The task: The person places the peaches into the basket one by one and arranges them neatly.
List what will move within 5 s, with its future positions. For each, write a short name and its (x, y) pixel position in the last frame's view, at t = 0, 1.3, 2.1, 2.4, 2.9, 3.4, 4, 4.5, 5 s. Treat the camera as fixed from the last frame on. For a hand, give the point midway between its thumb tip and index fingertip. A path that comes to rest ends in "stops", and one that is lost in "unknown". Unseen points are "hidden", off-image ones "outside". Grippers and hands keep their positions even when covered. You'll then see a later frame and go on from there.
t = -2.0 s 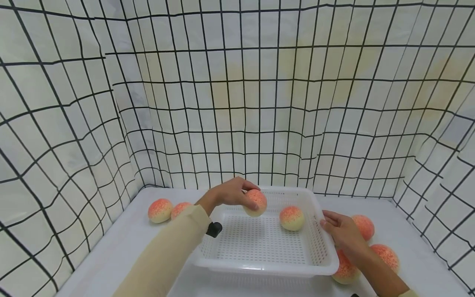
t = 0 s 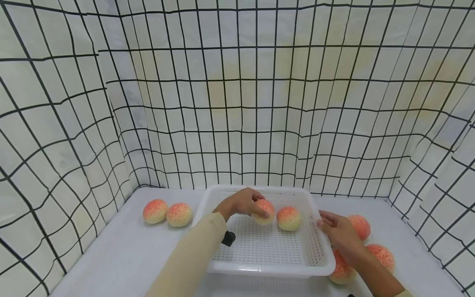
pink and yellow peach: (264, 212) (265, 217) stops
pink and yellow peach: (155, 211) (155, 211) (155, 211) (155, 211) (155, 211) (155, 211) (154, 210) (153, 210) (146, 206)
left hand: (258, 209) (257, 212) (255, 212) (246, 199) (191, 181) (151, 197) (150, 205) (148, 206) (143, 201)

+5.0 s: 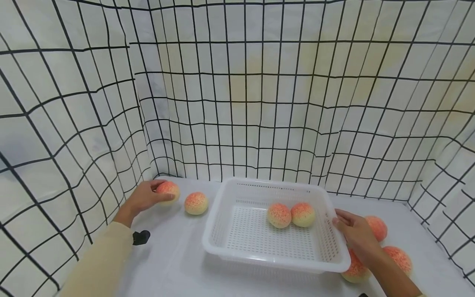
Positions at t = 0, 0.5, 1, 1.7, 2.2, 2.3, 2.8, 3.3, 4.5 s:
pink and yellow peach: (168, 193) (169, 188) (181, 185) (193, 184) (202, 183) (204, 183) (216, 183) (227, 183) (240, 186)
left hand: (163, 188) (165, 183) (176, 181) (188, 181) (199, 183) (200, 182) (212, 182) (222, 182) (236, 186)

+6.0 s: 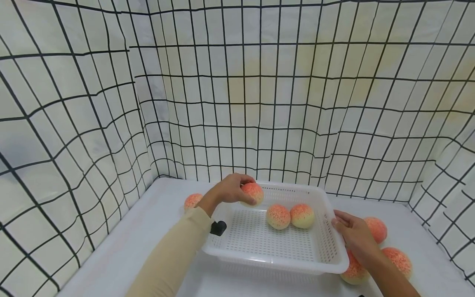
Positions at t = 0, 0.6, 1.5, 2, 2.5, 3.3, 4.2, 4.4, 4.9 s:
pink and yellow peach: (252, 195) (253, 198) (255, 203) (255, 204) (255, 207) stops
left hand: (247, 194) (249, 198) (250, 202) (250, 205) (250, 206) (250, 208) (228, 186) (208, 182) (192, 199)

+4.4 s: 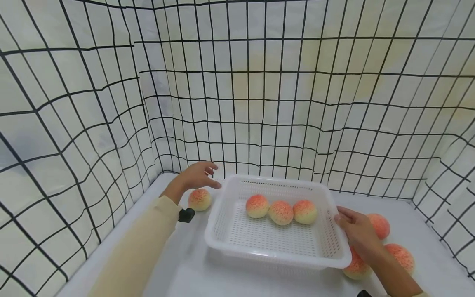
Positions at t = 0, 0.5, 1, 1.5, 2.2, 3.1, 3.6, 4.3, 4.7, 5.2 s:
pink and yellow peach: (200, 200) (200, 199) (200, 199) (198, 195) (200, 193) (211, 189) (223, 187) (235, 195) (240, 200) (243, 206)
left hand: (211, 178) (196, 195) (195, 195) (195, 192) (196, 188) (207, 187) (220, 186) (230, 193) (235, 198) (238, 204)

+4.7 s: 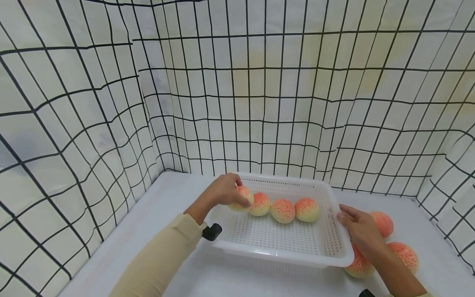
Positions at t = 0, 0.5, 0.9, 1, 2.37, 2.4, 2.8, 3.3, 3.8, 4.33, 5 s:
pink and yellow peach: (241, 199) (244, 204) (245, 206) (246, 206) (243, 217) stops
left hand: (236, 197) (239, 203) (241, 204) (241, 204) (239, 214) (240, 214) (239, 211) (224, 194) (213, 206) stops
right hand: (327, 207) (327, 207) (327, 208) (327, 208) (327, 208) (327, 208) (327, 208) (327, 208) (333, 209) (363, 217) (382, 246)

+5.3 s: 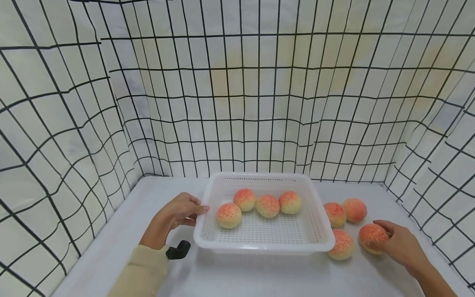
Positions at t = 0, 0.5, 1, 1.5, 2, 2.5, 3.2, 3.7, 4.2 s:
red speckled peach: (373, 238) (374, 236) (370, 229) (359, 222) (345, 215) (334, 210) (314, 205) (302, 206) (291, 206)
right hand: (358, 231) (358, 228) (354, 221) (343, 216) (328, 210) (318, 207) (300, 203) (287, 204) (276, 205)

